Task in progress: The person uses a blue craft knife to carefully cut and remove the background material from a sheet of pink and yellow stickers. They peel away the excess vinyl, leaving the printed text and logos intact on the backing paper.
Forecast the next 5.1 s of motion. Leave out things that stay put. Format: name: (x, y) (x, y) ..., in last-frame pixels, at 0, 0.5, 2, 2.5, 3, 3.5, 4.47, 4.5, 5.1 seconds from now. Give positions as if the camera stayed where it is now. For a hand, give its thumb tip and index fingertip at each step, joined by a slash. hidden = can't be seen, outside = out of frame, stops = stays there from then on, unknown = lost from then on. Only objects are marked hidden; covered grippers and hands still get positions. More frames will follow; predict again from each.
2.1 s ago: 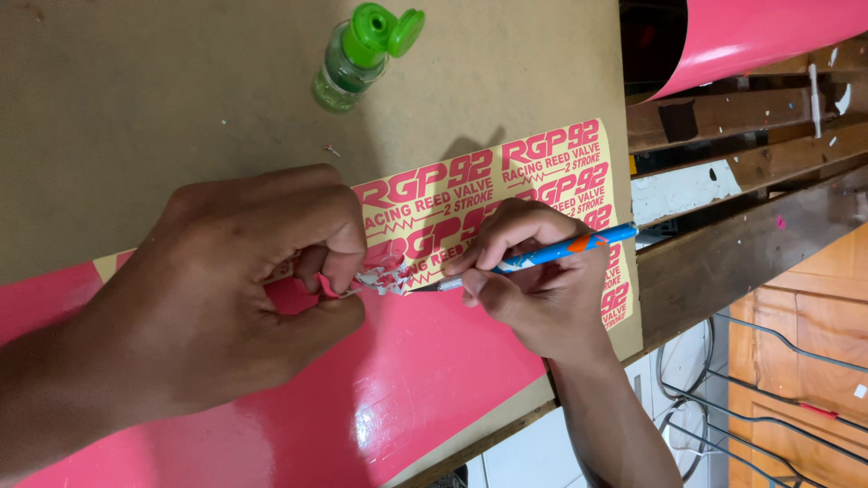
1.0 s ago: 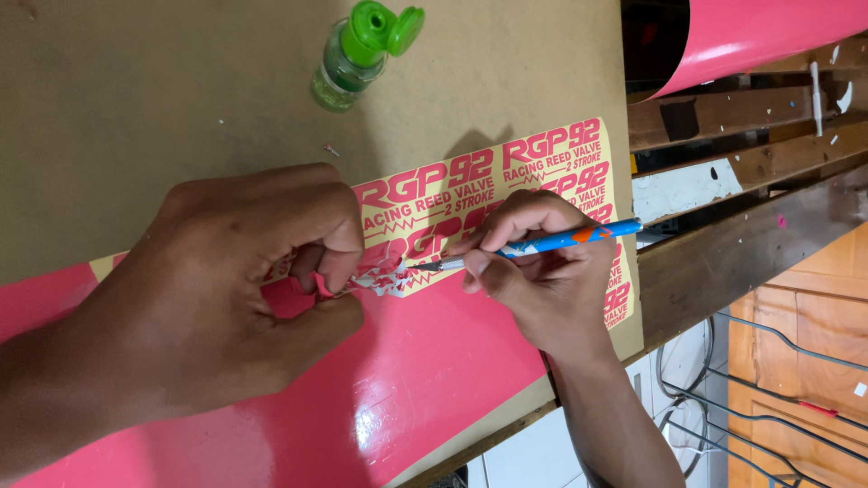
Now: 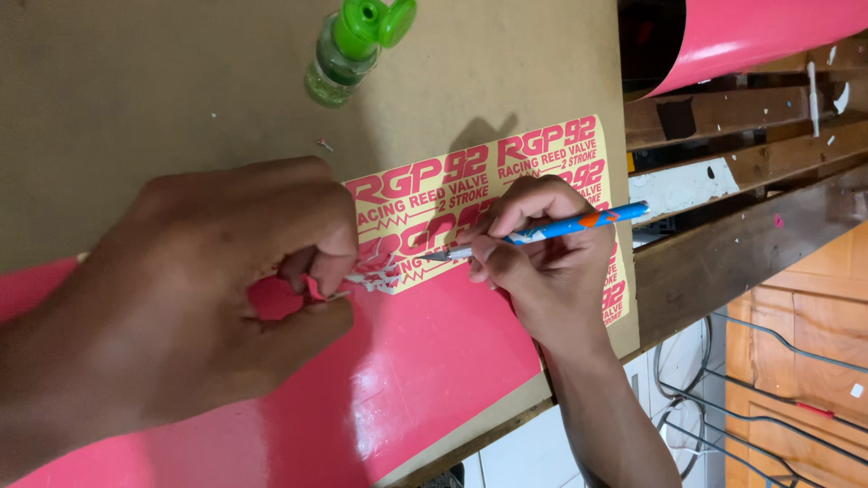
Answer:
blue craft knife: (534, 235) (534, 232) (521, 237) (516, 234) (514, 220) (508, 239) stops
crumpled strip of pink vinyl: (353, 278) (347, 298) (318, 301) (310, 298) (306, 290) (299, 291) (305, 287) (305, 287) (297, 289)
left hand: (325, 285)/(297, 290) (319, 305)/(298, 310) (273, 320)/(260, 342) (253, 315)/(233, 348) (247, 308)/(229, 338) (244, 306)/(225, 331) (249, 308)/(232, 334) (251, 308)/(232, 333) (240, 317)/(233, 330)
right hand: (468, 234)/(502, 240) (470, 231)/(499, 239) (465, 239)/(483, 242) (456, 234)/(480, 239) (459, 217)/(478, 222) (444, 243)/(472, 240) (449, 250)/(464, 245) stops

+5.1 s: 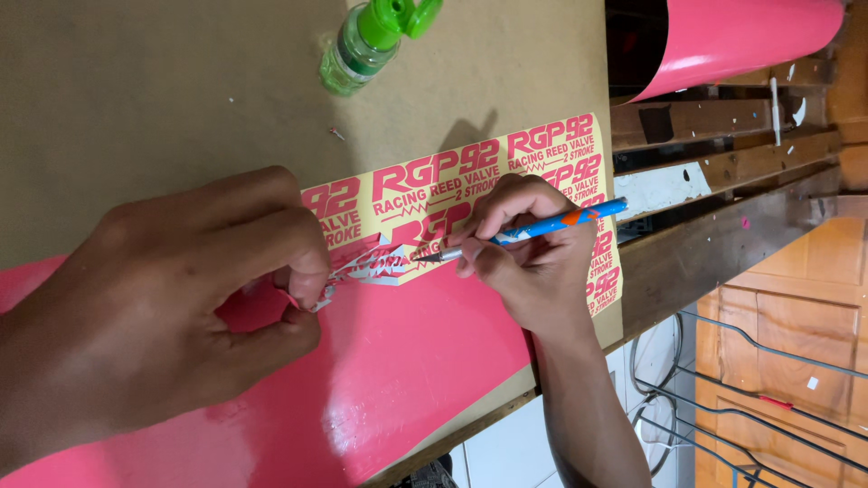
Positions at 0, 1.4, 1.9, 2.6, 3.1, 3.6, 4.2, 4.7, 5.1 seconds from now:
blue craft knife: (523, 233) (527, 232) (528, 234) (536, 204) (512, 210) (531, 208) stops
right hand: (469, 244)/(488, 235) (467, 239)/(491, 233) (466, 239)/(492, 233) (482, 207)/(498, 212) (466, 215)/(475, 215) (478, 212)/(492, 211) stops

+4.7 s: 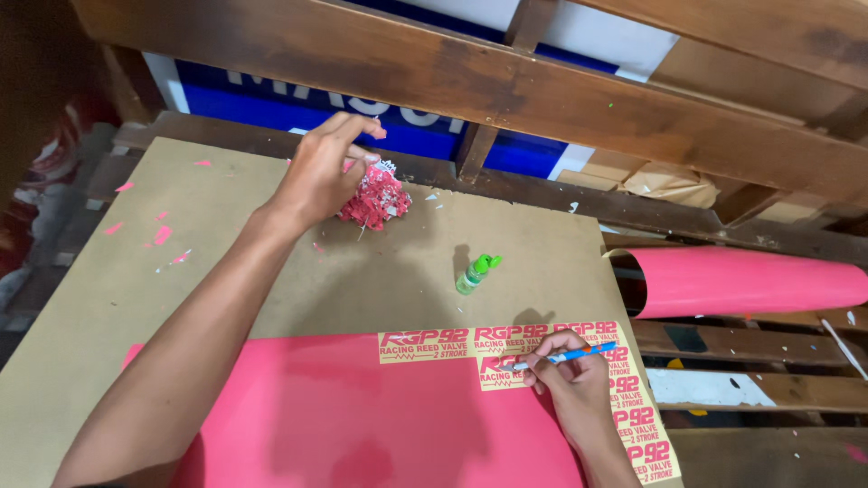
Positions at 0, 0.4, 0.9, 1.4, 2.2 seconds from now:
ball of pink and white vinyl scraps: (376, 195) (376, 195) (376, 195) (404, 170) (404, 167)
left hand: (352, 159)/(381, 141) (361, 162)/(382, 134) (364, 158)/(364, 119) (366, 193)/(385, 179) (390, 160)/(385, 147)

